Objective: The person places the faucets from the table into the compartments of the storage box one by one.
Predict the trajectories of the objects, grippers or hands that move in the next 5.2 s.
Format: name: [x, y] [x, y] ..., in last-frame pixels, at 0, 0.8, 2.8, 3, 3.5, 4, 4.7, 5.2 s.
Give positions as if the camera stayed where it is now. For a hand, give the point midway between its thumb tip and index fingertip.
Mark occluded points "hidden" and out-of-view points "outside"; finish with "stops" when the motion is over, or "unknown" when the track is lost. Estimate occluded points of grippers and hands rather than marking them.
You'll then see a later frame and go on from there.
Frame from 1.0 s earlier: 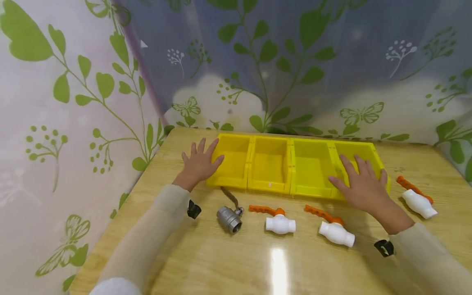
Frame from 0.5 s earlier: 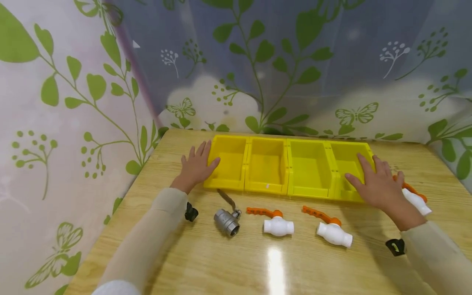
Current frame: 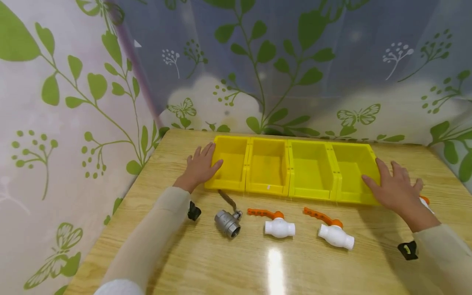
white plastic valve with orange handle: [423, 203] [423, 203] hidden [414, 200] [413, 199] [413, 196] [412, 192] [412, 189]
right hand: [364, 165] [399, 165] unknown

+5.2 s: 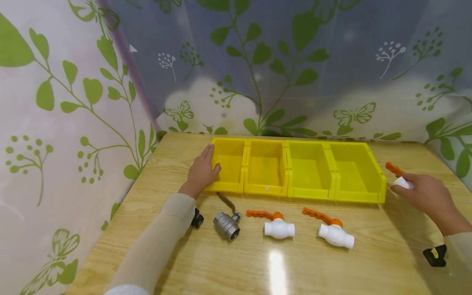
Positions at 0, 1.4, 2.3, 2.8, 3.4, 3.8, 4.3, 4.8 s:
white plastic valve with orange handle: [409, 185] [408, 178] [403, 177] [400, 176] [398, 173] [397, 174] [390, 174] [385, 175]
left hand: [218, 154] [217, 154] [219, 152] [218, 151] [215, 151] [218, 144] [222, 145] [222, 146]
right hand: [388, 180] [387, 172] [383, 171] [380, 171] [377, 169] [375, 168] [370, 169] [366, 170]

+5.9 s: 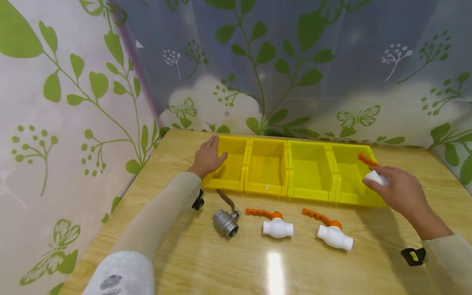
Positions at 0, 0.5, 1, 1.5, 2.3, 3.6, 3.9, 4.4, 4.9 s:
white plastic valve with orange handle: [381, 179] [378, 177] [376, 176] [375, 176] [365, 174] [357, 178] [355, 180] stops
right hand: [361, 174] [358, 172] [356, 171] [354, 172] [345, 171] [338, 176] stops

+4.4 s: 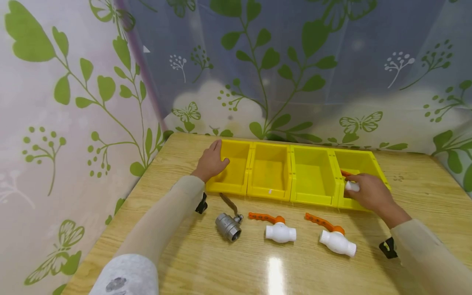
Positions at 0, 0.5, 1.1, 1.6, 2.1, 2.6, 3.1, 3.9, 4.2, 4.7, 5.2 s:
right hand: [338, 183] [340, 182] [339, 182] [339, 181] [339, 180] [337, 179] [336, 178] [338, 181] [338, 182] [339, 185] [339, 194]

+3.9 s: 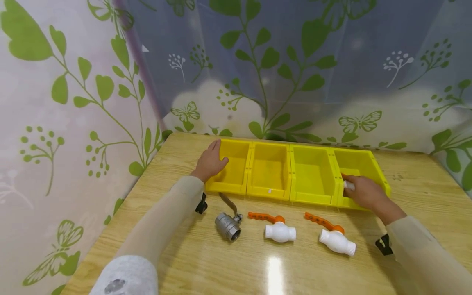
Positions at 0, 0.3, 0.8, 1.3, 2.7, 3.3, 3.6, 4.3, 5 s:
right hand: [337, 180] [337, 181] [338, 184] [338, 194] [313, 225] [310, 229] [312, 234] [318, 238] [319, 238]

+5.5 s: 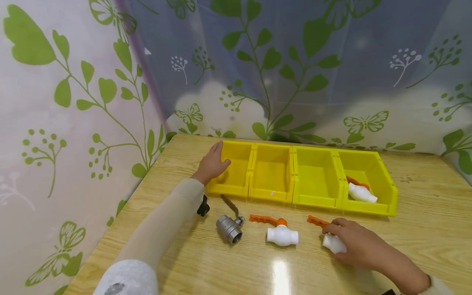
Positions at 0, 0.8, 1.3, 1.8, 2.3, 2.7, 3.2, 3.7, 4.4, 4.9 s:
white plastic valve with orange handle: [340, 243] [336, 237] [331, 227] [327, 222] [327, 218] [326, 216] [325, 213] [325, 204] [326, 194] [326, 189]
right hand: [323, 242] [319, 234] [314, 224] [311, 218] [312, 214] [311, 213] [310, 208] [310, 200] [312, 191] [312, 186]

